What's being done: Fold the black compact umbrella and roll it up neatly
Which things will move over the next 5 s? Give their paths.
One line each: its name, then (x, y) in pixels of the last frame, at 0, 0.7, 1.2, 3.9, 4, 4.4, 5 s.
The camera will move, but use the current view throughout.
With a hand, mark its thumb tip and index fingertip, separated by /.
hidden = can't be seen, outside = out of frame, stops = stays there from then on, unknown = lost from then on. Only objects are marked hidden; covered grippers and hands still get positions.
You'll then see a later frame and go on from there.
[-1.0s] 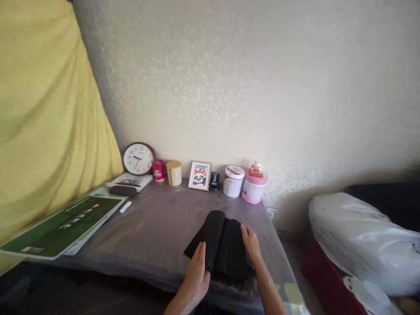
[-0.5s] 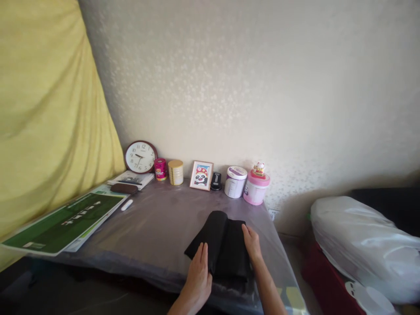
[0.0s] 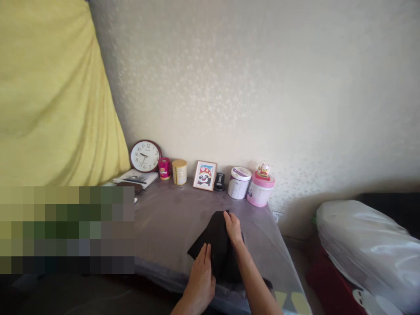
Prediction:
black compact umbrella: (217, 244) (213, 248) (215, 244) (227, 248) (228, 249) (229, 251) (226, 249)
left hand: (206, 281)/(208, 247) (203, 276)/(202, 256) (203, 287)/(212, 250) (215, 280)/(211, 248) (214, 280)/(209, 248) (215, 282)/(209, 249) (214, 285)/(212, 251)
right hand: (226, 212)/(225, 220) (213, 216)/(212, 216) (208, 234)/(202, 234) (249, 257)/(243, 248) (257, 247)/(249, 241) (249, 240)/(249, 239) (221, 226)/(222, 227)

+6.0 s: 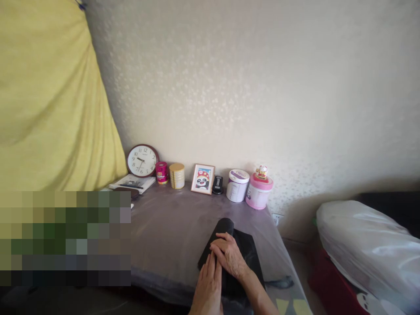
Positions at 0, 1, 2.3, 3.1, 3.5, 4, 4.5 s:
left hand: (213, 309)/(219, 259) (212, 303)/(217, 256) (210, 298)/(209, 264) (212, 299)/(218, 257) (213, 302)/(216, 255) (212, 294)/(216, 253) (212, 289)/(214, 253)
right hand: (214, 245)/(209, 252) (255, 245)/(251, 246) (217, 231)/(217, 228) (214, 244)/(208, 247) (223, 222)/(219, 221) (252, 241)/(249, 243) (252, 242)/(248, 246)

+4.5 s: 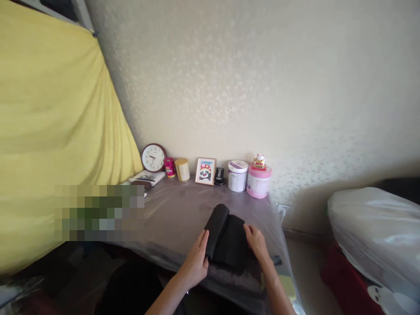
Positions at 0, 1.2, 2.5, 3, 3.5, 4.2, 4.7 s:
black compact umbrella: (220, 235) (214, 231) (212, 229) (213, 232) stops
right hand: (245, 225)/(243, 229) (215, 205)/(216, 207) (201, 221)/(199, 225) (211, 207)/(208, 212) (241, 220)/(240, 227) (237, 220)/(239, 230) (222, 207)/(224, 208)

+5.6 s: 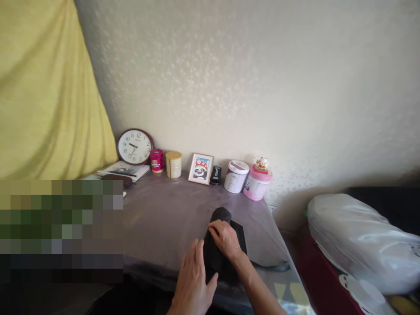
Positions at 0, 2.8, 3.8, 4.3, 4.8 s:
left hand: (209, 270)/(204, 241) (208, 279)/(207, 241) stops
right hand: (212, 228)/(208, 228) (241, 260)/(237, 246) (253, 235)/(251, 237) (242, 228)/(240, 230) (218, 218)/(220, 214)

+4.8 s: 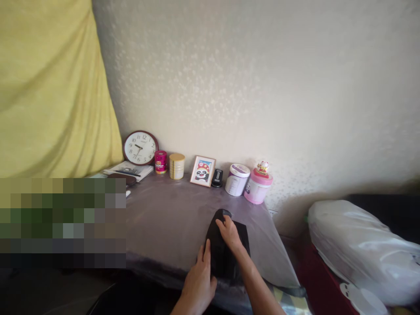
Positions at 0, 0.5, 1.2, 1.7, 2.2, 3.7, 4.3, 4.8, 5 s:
right hand: (218, 220)/(220, 216) (213, 222)/(209, 227) (211, 227)/(206, 232) (229, 211)/(226, 210) (247, 235)/(245, 236) (213, 221)/(213, 218) (209, 229)/(205, 232) (215, 226)/(209, 225) (217, 214)/(212, 214)

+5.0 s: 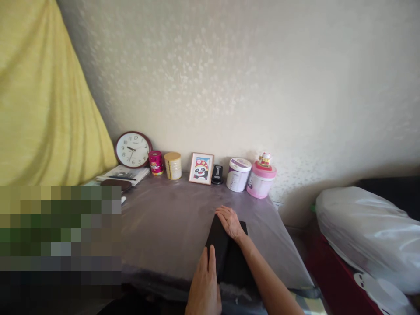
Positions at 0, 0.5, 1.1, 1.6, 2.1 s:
right hand: (219, 214)/(214, 215) (251, 224)/(247, 226) (228, 228)/(229, 220) (214, 229)/(214, 221) (216, 234)/(211, 229)

